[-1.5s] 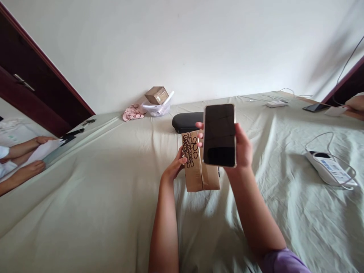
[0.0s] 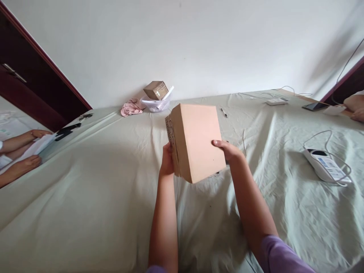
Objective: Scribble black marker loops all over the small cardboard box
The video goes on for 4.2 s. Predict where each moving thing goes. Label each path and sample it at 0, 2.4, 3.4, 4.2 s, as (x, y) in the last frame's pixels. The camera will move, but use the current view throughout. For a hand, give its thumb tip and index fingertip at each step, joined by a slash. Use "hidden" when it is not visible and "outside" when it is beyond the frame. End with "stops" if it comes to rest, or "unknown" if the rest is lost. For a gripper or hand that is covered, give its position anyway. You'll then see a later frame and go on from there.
small cardboard box with black scribbles: (196, 143) (203, 133) (201, 136) (199, 135)
left hand: (169, 141)/(180, 137) (172, 137)/(171, 140) (190, 169)/(184, 133) (183, 149)/(179, 128)
right hand: (210, 142)/(200, 139) (216, 123)/(205, 125) unknown

